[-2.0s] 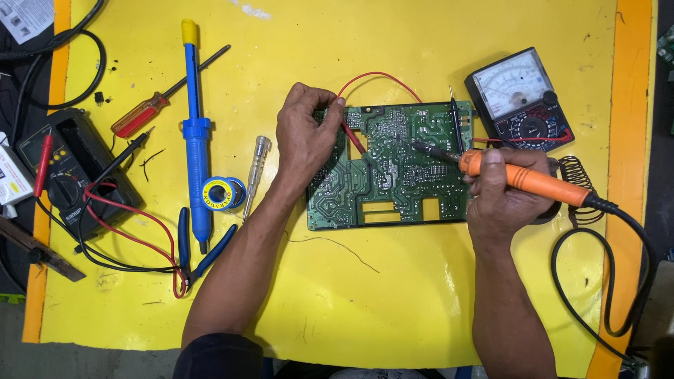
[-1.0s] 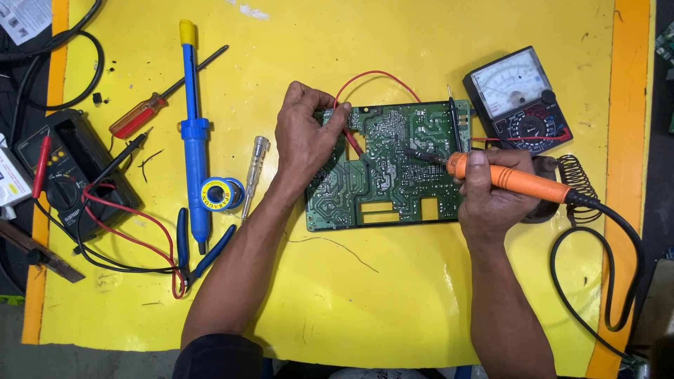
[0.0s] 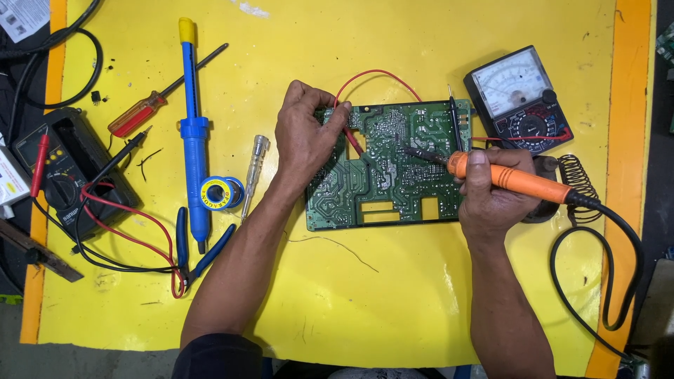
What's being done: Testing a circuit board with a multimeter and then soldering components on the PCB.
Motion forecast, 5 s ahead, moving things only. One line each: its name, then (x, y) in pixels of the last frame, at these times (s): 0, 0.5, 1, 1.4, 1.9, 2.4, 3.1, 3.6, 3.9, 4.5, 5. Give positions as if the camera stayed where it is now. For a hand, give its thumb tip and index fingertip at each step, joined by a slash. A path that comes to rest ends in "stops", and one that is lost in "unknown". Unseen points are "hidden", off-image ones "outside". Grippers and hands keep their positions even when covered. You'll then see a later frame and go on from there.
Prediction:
orange soldering iron: (502, 177) (516, 177) (511, 176) (517, 178) (517, 179) (513, 177) (514, 177) (525, 181) (515, 178) (515, 180) (510, 182)
right hand: (479, 151)/(479, 160) (500, 153)/(503, 166) (491, 151)/(493, 165) (498, 153)/(501, 166) (500, 153)/(503, 166) (494, 153)/(495, 167) (494, 152)/(496, 167) (506, 157)/(510, 169) (497, 154)/(499, 168) (494, 154)/(497, 171) (491, 156)/(495, 170)

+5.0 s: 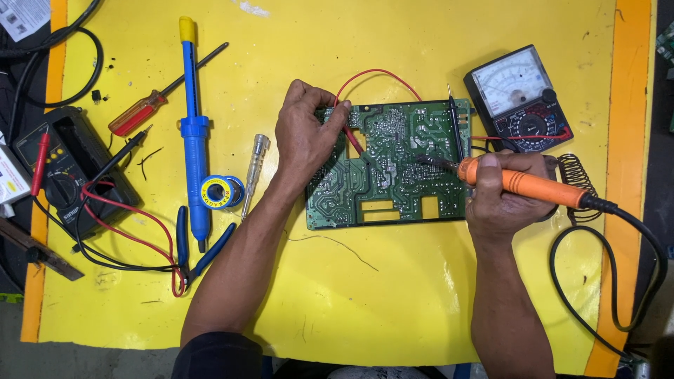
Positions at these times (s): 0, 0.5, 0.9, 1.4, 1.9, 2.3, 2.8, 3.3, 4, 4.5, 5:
orange soldering iron: (510, 181) (513, 180) (528, 182) (513, 187) (518, 173) (526, 181) (532, 172) (546, 165) (513, 159) (501, 156) (502, 150)
right hand: (491, 155)/(494, 169) (492, 153)/(495, 166) (507, 155)/(511, 167) (491, 161)/(498, 170) (490, 148)/(496, 159) (500, 157)/(508, 164) (505, 151)/(516, 150) (527, 142)/(525, 148) (488, 141)/(494, 136) (480, 140)/(483, 134) (480, 136)/(483, 130)

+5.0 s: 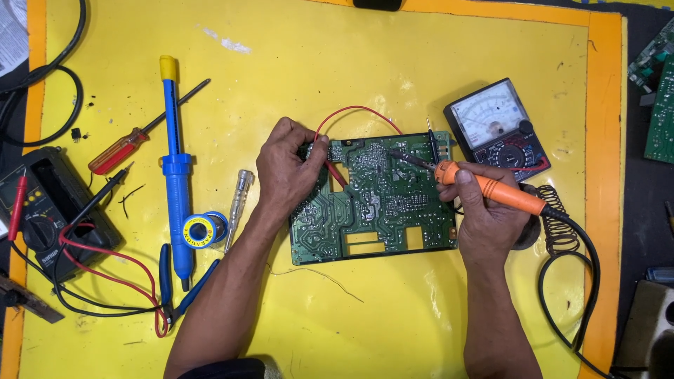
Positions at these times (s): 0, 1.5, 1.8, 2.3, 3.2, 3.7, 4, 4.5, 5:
orange soldering iron: (481, 186) (490, 196) (492, 201) (491, 199) (492, 198) (494, 200) (506, 206) stops
right hand: (460, 172)/(463, 165) (468, 177)/(469, 178) (474, 179)/(473, 182) (469, 179)/(469, 183) (472, 178)/(473, 181) (473, 178)/(474, 183) (486, 183)/(484, 188) (483, 185)/(484, 194) (486, 188)/(488, 197)

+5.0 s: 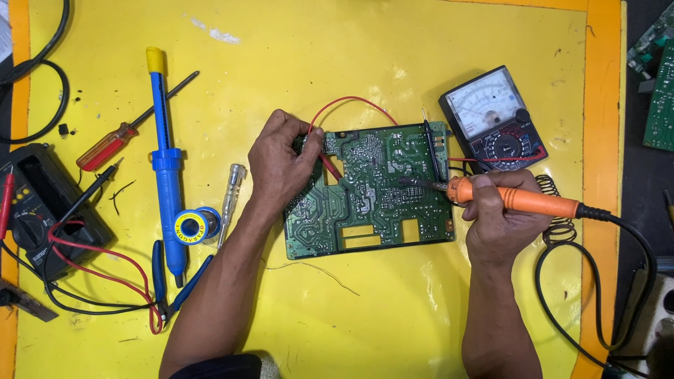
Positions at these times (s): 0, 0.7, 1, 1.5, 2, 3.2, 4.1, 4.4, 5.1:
orange soldering iron: (502, 198) (493, 195) (498, 196) (491, 194) (490, 194) (482, 192) (476, 192) (476, 192) (469, 191)
right hand: (482, 179)/(484, 188) (472, 176)/(470, 182) (477, 177)/(475, 183) (470, 172)/(469, 178) (471, 173)/(469, 178) (462, 174)/(462, 179) (457, 174)/(458, 178) (459, 173)/(459, 177) (451, 173)/(452, 173)

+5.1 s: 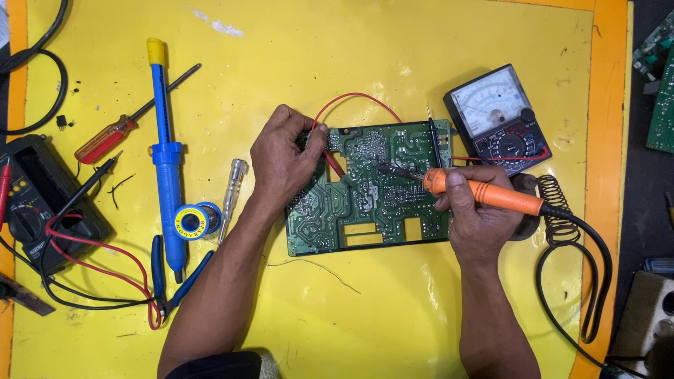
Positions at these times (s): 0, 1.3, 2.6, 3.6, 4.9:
orange soldering iron: (473, 191) (455, 199) (449, 205) (478, 205) (458, 204)
thin strand of solder wire: (316, 264) (316, 264) (316, 264) (248, 258) hidden
left hand: (322, 129)/(317, 132) (323, 129)/(318, 134) (324, 124)/(306, 116) (336, 279)/(330, 276) (343, 171)/(342, 169)
right hand: (455, 172)/(456, 172) (432, 184)/(432, 182) (428, 189)/(432, 187) (462, 186)/(465, 182) (436, 188)/(436, 186)

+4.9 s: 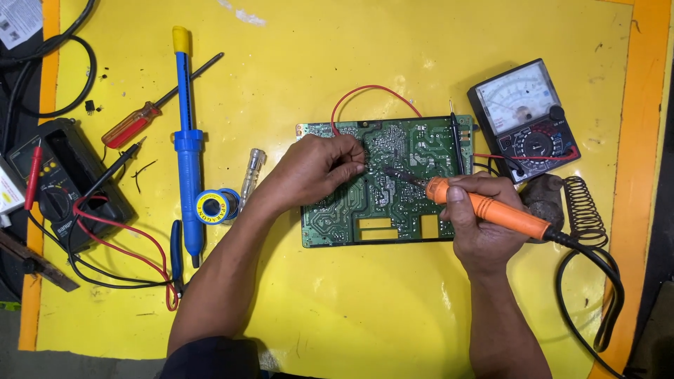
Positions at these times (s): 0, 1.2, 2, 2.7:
left hand: (360, 168)/(358, 165) (359, 163)/(359, 162) (322, 112)/(315, 111) (320, 112)/(318, 114)

